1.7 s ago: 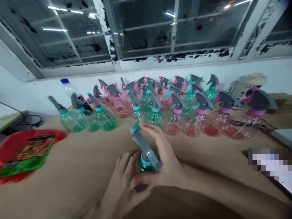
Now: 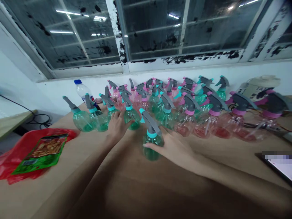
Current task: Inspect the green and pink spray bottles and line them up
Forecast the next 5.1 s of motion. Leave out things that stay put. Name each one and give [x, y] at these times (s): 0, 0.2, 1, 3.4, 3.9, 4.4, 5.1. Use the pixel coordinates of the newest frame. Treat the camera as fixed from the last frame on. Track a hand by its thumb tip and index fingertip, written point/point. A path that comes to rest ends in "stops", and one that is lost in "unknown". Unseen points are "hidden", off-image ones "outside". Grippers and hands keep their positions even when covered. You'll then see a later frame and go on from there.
green spray bottle with grey and teal trigger: [152, 140] [164, 150] [185, 161] [223, 158] [224, 162] [226, 166] [220, 154]
left hand: [132, 119]/[126, 111] [132, 119]/[125, 111] [152, 142]/[149, 134] [181, 158]/[180, 146] stops
right hand: [146, 144]/[154, 133] [159, 160]/[164, 141] [177, 160]/[172, 128] [212, 147]/[210, 144] unknown

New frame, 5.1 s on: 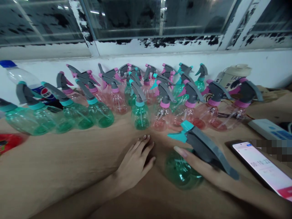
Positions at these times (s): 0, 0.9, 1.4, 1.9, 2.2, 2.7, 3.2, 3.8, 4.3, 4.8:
green spray bottle with grey and teal trigger: [188, 159] [191, 158] [191, 157] [191, 157] [192, 157] [183, 162] [135, 155] [114, 118] [117, 112] [118, 109]
left hand: [153, 158]/[154, 144] [153, 158]/[154, 144] [153, 158]/[154, 144] [153, 157]/[154, 144] [153, 157]/[155, 144] [163, 177]/[162, 150] [144, 175]/[133, 145] [118, 133]/[105, 118] [120, 125]/[110, 112] [120, 121]/[109, 109]
right hand: [178, 149]/[180, 146] [179, 143]/[180, 144] [183, 146]/[184, 148] unknown

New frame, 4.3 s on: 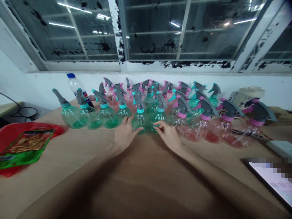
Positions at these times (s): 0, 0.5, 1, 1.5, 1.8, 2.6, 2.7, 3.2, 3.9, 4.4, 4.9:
green spray bottle with grey and teal trigger: [160, 114] [160, 114] [160, 116] [160, 124] [159, 138] [156, 141] [156, 141] [156, 141] [204, 162] [198, 156] [191, 146]
left hand: [142, 127]/[134, 115] [141, 124]/[134, 113] [146, 135]/[143, 123] [151, 146]/[149, 136] [163, 155]/[154, 129] [160, 154]/[151, 133] [160, 155]/[151, 133] [161, 155]/[151, 132] [212, 204]/[195, 150] [156, 150]/[157, 139] [156, 150]/[157, 139]
right hand: [156, 128]/[154, 126] [153, 131]/[152, 126] [159, 122]/[166, 118] [155, 126]/[166, 119] [167, 150]/[165, 136] [182, 139]/[178, 129] [181, 139]/[178, 129] [179, 140]/[175, 130] [203, 164]/[200, 132] [192, 142]/[188, 137] [185, 133]/[185, 134]

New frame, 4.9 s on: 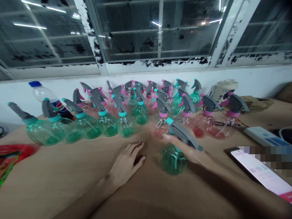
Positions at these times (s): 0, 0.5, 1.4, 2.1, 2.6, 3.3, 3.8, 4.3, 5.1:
green spray bottle with grey and teal trigger: [175, 150] [178, 152] [178, 151] [179, 152] [179, 151] [178, 153] [179, 154] [179, 156] [179, 158]
right hand: [166, 138]/[168, 139] [168, 140]/[164, 134] [169, 140]/[168, 138] [170, 140]/[165, 133] [169, 139]/[171, 140] [169, 142]/[167, 138] [168, 141]/[167, 139] [169, 145]/[168, 140] [168, 146]/[170, 148]

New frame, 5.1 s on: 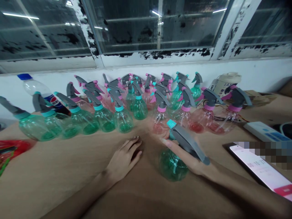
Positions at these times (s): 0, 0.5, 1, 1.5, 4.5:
green spray bottle with grey and teal trigger: [176, 154] [175, 155] [161, 157] [140, 138] [141, 115]
pink spray bottle with grey and pink trigger: [161, 114] [161, 114] [161, 114] [161, 114] [189, 164]
left hand: [140, 152]/[143, 143] [142, 154]/[143, 143] [157, 187]/[149, 151] [142, 153]/[133, 134] unknown
right hand: [165, 142]/[167, 144] [163, 149]/[163, 131] [144, 153]/[157, 122] [166, 128]/[172, 117] [181, 174]/[185, 154]

